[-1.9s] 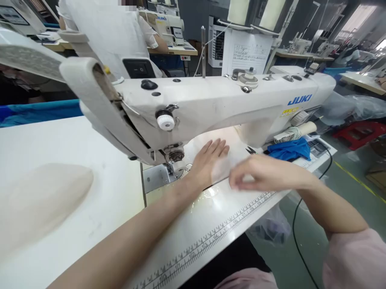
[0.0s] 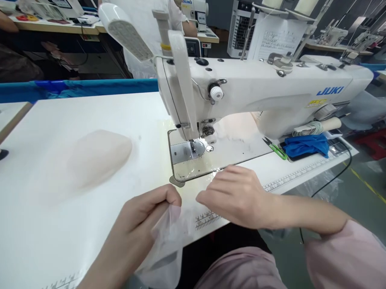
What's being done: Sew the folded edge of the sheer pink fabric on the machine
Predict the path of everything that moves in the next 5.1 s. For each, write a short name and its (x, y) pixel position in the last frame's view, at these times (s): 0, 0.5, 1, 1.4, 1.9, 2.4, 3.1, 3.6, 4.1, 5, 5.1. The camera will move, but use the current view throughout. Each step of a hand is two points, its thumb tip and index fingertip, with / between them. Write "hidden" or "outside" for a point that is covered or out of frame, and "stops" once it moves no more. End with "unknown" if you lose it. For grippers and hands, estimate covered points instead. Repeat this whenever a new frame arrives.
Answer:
sheer pink fabric piece: (166, 245) (180, 201) (187, 204) (196, 188) (195, 181) (195, 180) (195, 184) (197, 186) (197, 186) (203, 180) (204, 178)
left hand: (176, 197)/(173, 218) (174, 182)/(173, 193) (181, 180)/(193, 171) (193, 167)/(193, 167) (187, 168)/(186, 171) (187, 168)/(186, 169) (189, 172)/(198, 165) (192, 175)/(200, 163) (192, 178)/(196, 176) (194, 178)/(198, 171) (196, 179)/(199, 168)
right hand: (208, 195)/(201, 204) (181, 183)/(186, 180) (194, 183)/(195, 187) (197, 169)/(199, 172) (197, 167)/(194, 165) (198, 168)/(193, 167) (201, 178)/(200, 177) (202, 179)/(201, 177) (203, 180)/(202, 181) (198, 158)/(199, 163) (201, 154)/(203, 157)

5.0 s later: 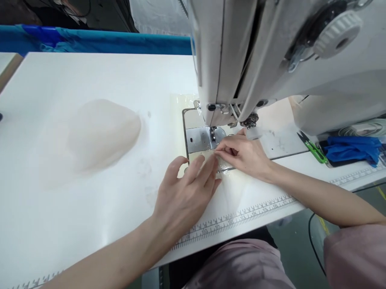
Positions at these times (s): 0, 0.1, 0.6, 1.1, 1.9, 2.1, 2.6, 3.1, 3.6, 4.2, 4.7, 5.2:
sheer pink fabric piece: (224, 177) (226, 175) (220, 167) (221, 163) (222, 157) (219, 160) (220, 162) (217, 143) (217, 167) (219, 165) (216, 149) (212, 145)
left hand: (215, 174)/(220, 165) (218, 176)/(221, 162) (216, 166)/(222, 148) (217, 161)/(219, 145) (216, 157)/(218, 144) (216, 179)/(214, 169) (198, 160)/(208, 168) (214, 147)/(205, 156) (216, 174)/(221, 165) (210, 173)/(224, 162) (206, 156)/(221, 146) (213, 144)/(217, 146)
right hand: (220, 149)/(219, 154) (223, 143)/(224, 147) (232, 149)/(221, 146) (231, 148)/(230, 152) (233, 144)/(228, 146) (234, 159)/(229, 159) (234, 162)/(226, 162) (234, 138)/(225, 141) (236, 158)/(233, 166) (232, 159)/(229, 166) (231, 143)/(222, 150) (222, 142)/(221, 146)

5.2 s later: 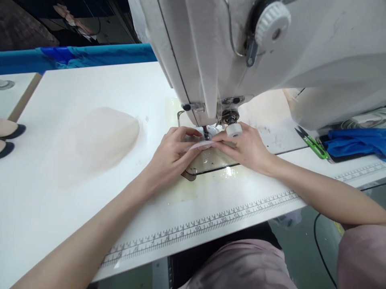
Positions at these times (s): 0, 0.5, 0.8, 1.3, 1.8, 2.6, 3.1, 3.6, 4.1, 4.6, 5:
sheer pink fabric piece: (204, 144) (208, 147) (208, 146) (207, 144) (206, 143) (207, 141) (200, 141) (200, 146) (207, 150) stops
left hand: (203, 144)/(210, 146) (204, 166)/(214, 155) (203, 164)/(213, 153) (201, 156)/(210, 146) (200, 155)/(209, 146) (200, 152)/(208, 143) (194, 154)/(193, 155) (189, 151)/(191, 153) (201, 156)/(210, 146) (211, 169)/(212, 147) (214, 169)/(213, 146)
right hand: (213, 141)/(214, 145) (219, 152)/(216, 158) (217, 151)/(217, 157) (219, 147)/(213, 151) (217, 150)/(213, 146) (216, 146)/(216, 146) (217, 147)/(210, 149) (215, 156)/(204, 159) (223, 151)/(214, 153) (220, 148)/(219, 145) (218, 146)/(217, 143)

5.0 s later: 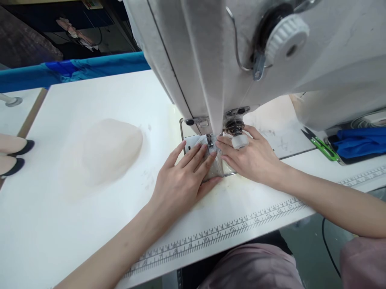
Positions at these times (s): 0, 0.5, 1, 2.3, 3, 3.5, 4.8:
sheer pink fabric piece: (214, 158) (213, 158) (210, 156) (211, 154) (211, 153) (208, 150) (198, 148)
left hand: (220, 177)/(217, 153) (220, 175)/(217, 152) (206, 173)/(211, 165) (208, 176)/(217, 161) (207, 175)/(215, 163) (212, 173)/(211, 158) (209, 165)/(203, 147)
right hand: (223, 153)/(222, 149) (224, 155)/(219, 154) (227, 165)/(216, 163) (223, 164)/(218, 164) (223, 165)/(218, 165) (222, 162)/(215, 159) (224, 152)/(224, 150)

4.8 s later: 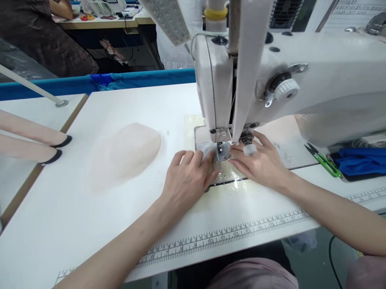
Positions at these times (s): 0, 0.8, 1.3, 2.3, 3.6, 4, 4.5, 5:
sheer pink fabric piece: (210, 153) (213, 182) (215, 181) (213, 185) (213, 182) (213, 182) (212, 184) (214, 192)
left hand: (218, 170)/(213, 153) (209, 167)/(207, 172) (211, 178)/(219, 160) (219, 179)/(209, 184) (215, 175)/(220, 175) (216, 175)/(220, 175) (215, 176)/(216, 180) (217, 181)/(220, 178)
right hand: (233, 159)/(232, 157) (223, 187)/(223, 190) (224, 179)/(224, 181) (226, 177)/(226, 172) (229, 173)/(223, 172) (231, 174)/(222, 175) (228, 178)/(218, 175) (229, 186)/(225, 192)

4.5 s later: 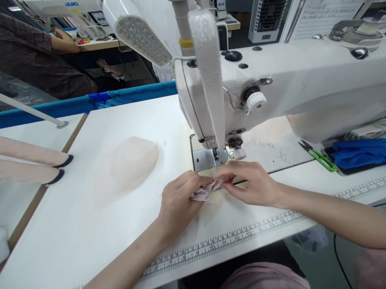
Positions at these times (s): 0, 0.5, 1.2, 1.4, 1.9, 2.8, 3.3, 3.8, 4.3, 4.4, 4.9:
sheer pink fabric piece: (208, 191) (210, 199) (213, 187) (217, 179) (217, 173) (216, 167) (217, 166) (217, 165) (217, 165) stops
left hand: (211, 182)/(212, 187) (213, 187)/(215, 185) (217, 183)/(214, 185) (217, 183)/(215, 163) (221, 187)/(225, 173) (220, 182)/(221, 168) (219, 181)/(220, 169) (220, 180)/(222, 166) (219, 177)/(221, 163) (220, 177)/(221, 163) (206, 186)/(214, 183)
right hand: (224, 183)/(214, 181) (224, 191)/(222, 197) (222, 174)/(221, 180) (224, 169)/(223, 173) (232, 165)/(221, 166) (232, 169)/(224, 166) (233, 168)/(223, 163) (233, 168)/(225, 165) (232, 166)/(225, 163) (231, 166)/(225, 163) (228, 168)/(223, 173)

